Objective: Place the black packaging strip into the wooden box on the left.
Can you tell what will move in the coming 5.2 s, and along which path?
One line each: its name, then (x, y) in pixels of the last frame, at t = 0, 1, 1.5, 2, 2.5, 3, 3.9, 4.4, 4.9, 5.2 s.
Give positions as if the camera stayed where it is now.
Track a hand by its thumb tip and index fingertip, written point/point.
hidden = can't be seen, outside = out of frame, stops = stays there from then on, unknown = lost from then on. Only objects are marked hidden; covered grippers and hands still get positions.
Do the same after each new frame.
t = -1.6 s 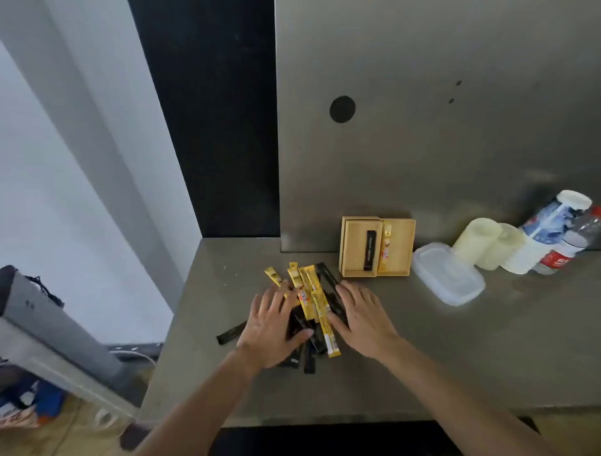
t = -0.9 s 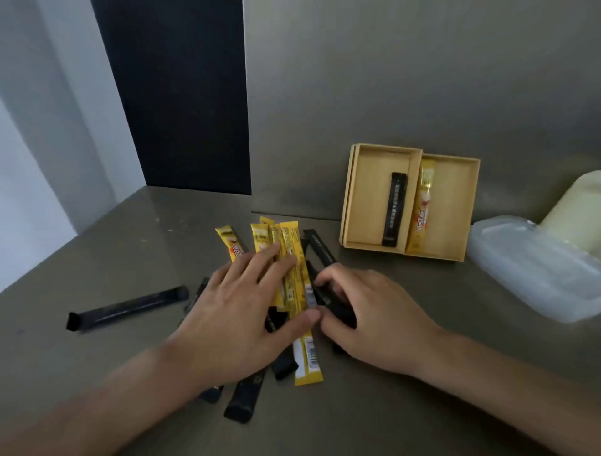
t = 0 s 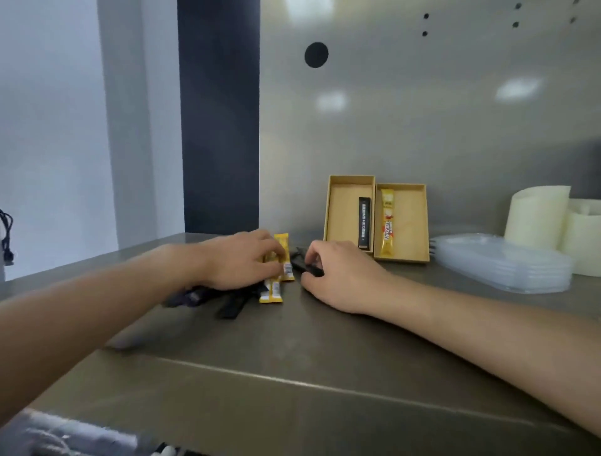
black coffee stick packet: (312, 269) (348, 229) (355, 222) (361, 228) (350, 221) (349, 223) (349, 217) stops
yellow Nescafe stick packet: (265, 265) (265, 265) (265, 265) (265, 265) (265, 265) (272, 262) (273, 211) (280, 205) (305, 210) (371, 183)
left hand: (284, 264)/(287, 253) (321, 235)/(323, 249) (309, 220)/(315, 241) (302, 235)/(303, 229) (278, 230)/(285, 233) (282, 236)/(255, 247) (283, 194)/(282, 204) (294, 192)/(298, 210) (275, 195)/(289, 209) (288, 234)/(284, 236)
right hand: (300, 273)/(306, 264) (353, 231)/(355, 212) (360, 211)/(358, 216) (359, 220)/(361, 226) (343, 212)/(352, 201) (338, 213)/(351, 214) (327, 240)/(341, 257) (314, 234)/(308, 251) (326, 230)/(320, 242) (398, 199)/(393, 212)

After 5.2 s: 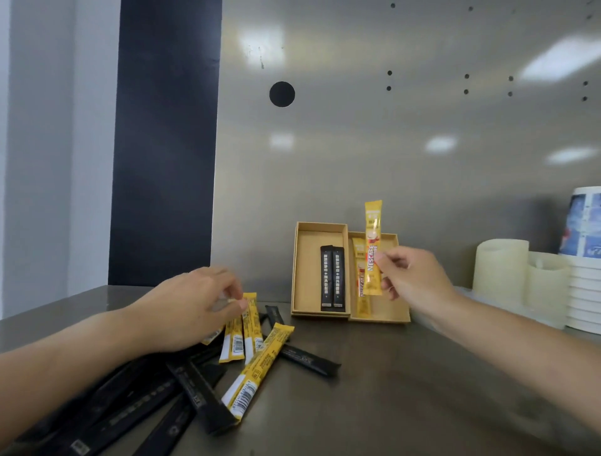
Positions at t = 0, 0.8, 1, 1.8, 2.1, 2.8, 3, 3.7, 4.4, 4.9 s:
yellow Nescafe stick packet: (373, 248) (365, 279) (364, 287) stops
black coffee stick packet: (306, 359) (306, 359) (306, 359) (320, 340) (324, 332) (344, 277) (355, 281) (331, 266) (305, 279) (302, 284)
left hand: (252, 298)/(246, 299) (238, 313)/(231, 315) (239, 311)/(231, 312) (242, 314)/(229, 316) stops
right hand: (377, 253)/(372, 267) (370, 283)/(375, 291) (371, 279)/(377, 286) (333, 335)/(324, 338) (332, 336)/(330, 334) (350, 273)/(349, 275) (354, 265)/(353, 269) (331, 259)/(339, 237) (314, 273)/(320, 241) (292, 321)/(265, 321)

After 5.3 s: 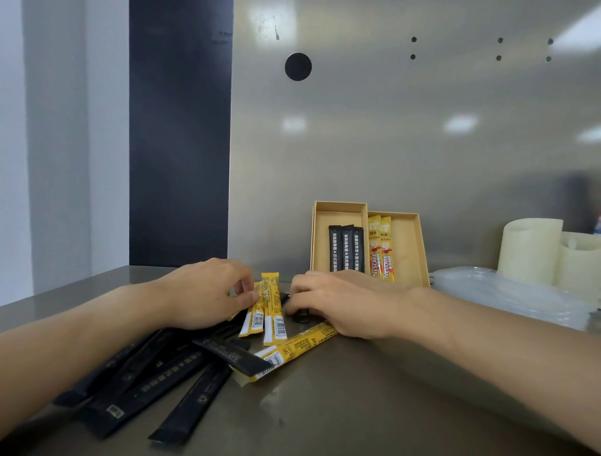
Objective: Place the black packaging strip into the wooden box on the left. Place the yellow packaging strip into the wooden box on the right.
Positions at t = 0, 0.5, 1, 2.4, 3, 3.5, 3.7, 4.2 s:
black coffee stick packet: (302, 314) (302, 322) (303, 306) (378, 319) (325, 246) (325, 255) stops
yellow Nescafe stick packet: (291, 349) (291, 349) (291, 349) (291, 349) (291, 349) (291, 349) (291, 349) (273, 370)
right hand: (315, 304)/(278, 304) (316, 311)/(286, 319) (301, 306)/(287, 313) (365, 322)/(354, 311) (323, 234)/(329, 226) (326, 249)/(332, 236) (329, 243)/(333, 234) (318, 355)/(302, 342)

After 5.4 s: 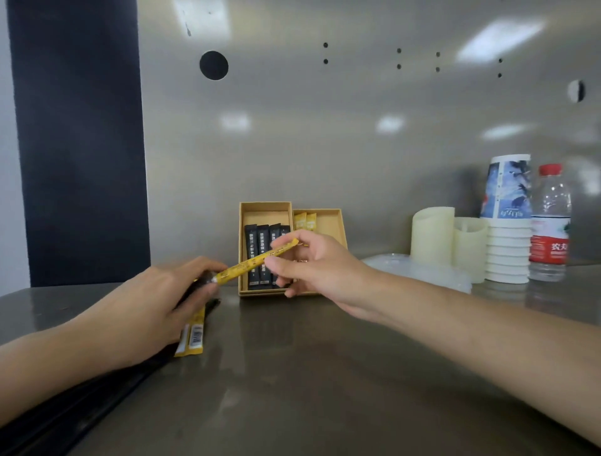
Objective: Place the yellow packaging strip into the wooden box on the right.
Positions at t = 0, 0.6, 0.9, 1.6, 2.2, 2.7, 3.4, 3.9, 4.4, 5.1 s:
yellow Nescafe stick packet: (255, 261) (282, 325) (283, 326) (300, 271) (326, 260) (334, 241) (324, 252) (322, 242) stops
black coffee stick packet: (195, 287) (203, 310) (196, 289) (189, 292) (190, 296) (193, 296) (172, 324) (178, 322) (182, 284) (211, 277)
left hand: (218, 286)/(234, 277) (235, 313)/(237, 309) (223, 285)/(215, 307) (212, 293)/(210, 296) (211, 298)/(207, 303) (213, 301)/(208, 307) (197, 270)/(178, 295) (207, 303)/(179, 311) (205, 261)/(195, 280) (202, 257)/(206, 270)
right hand: (266, 260)/(270, 251) (280, 257)/(279, 264) (280, 312)/(286, 310) (312, 277)/(311, 267) (322, 253)/(320, 252) (328, 239)/(333, 240) (324, 253)/(330, 252) (280, 283)/(287, 287) (272, 291)/(276, 296) (246, 298)/(245, 302)

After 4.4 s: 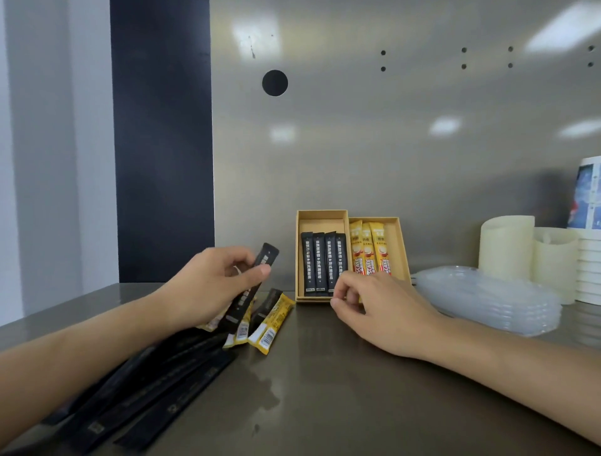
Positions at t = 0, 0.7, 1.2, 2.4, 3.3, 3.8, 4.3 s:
black coffee stick packet: (249, 287) (275, 282) (289, 293) (309, 263) stops
yellow Nescafe stick packet: (239, 327) (239, 327) (239, 327) (243, 327) (272, 295) (296, 297) (295, 286)
left hand: (270, 266)/(260, 284) (267, 263)/(270, 274) (282, 279)/(282, 286) (251, 294)/(241, 297) (249, 319)/(238, 302) (290, 316)/(294, 295) (294, 298)/(280, 311)
right hand: (331, 298)/(335, 303) (309, 303)/(306, 308) (301, 314)/(302, 310) (307, 263)/(320, 285) (323, 290)/(335, 306) (318, 271)/(317, 277) (310, 286)/(310, 282)

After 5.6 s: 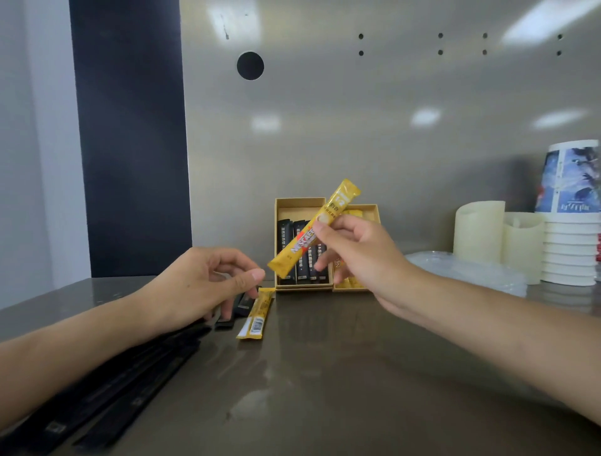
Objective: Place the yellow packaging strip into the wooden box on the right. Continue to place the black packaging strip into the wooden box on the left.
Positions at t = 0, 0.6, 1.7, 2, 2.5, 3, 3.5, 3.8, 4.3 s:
yellow Nescafe stick packet: (314, 228) (373, 242) (367, 235) stops
bunch of black stick packets: hidden hidden (92, 379) (92, 379) (92, 379) (92, 379) (92, 379) (115, 374) (171, 299)
left hand: (262, 273)/(260, 282) (254, 273)/(251, 285) (240, 278)/(231, 288) (267, 291)/(232, 308) (278, 325)/(223, 327) (223, 285)/(175, 296) (149, 388)/(113, 345) (181, 365)/(171, 330) (217, 283)/(211, 271)
right hand: (318, 224)/(312, 233) (371, 235)/(377, 239) (322, 250)/(342, 267) (308, 262)/(333, 282) (301, 283)/(323, 294) (300, 286)/(320, 297) (299, 285)/(320, 297) (300, 285)/(320, 296) (300, 288)/(317, 300)

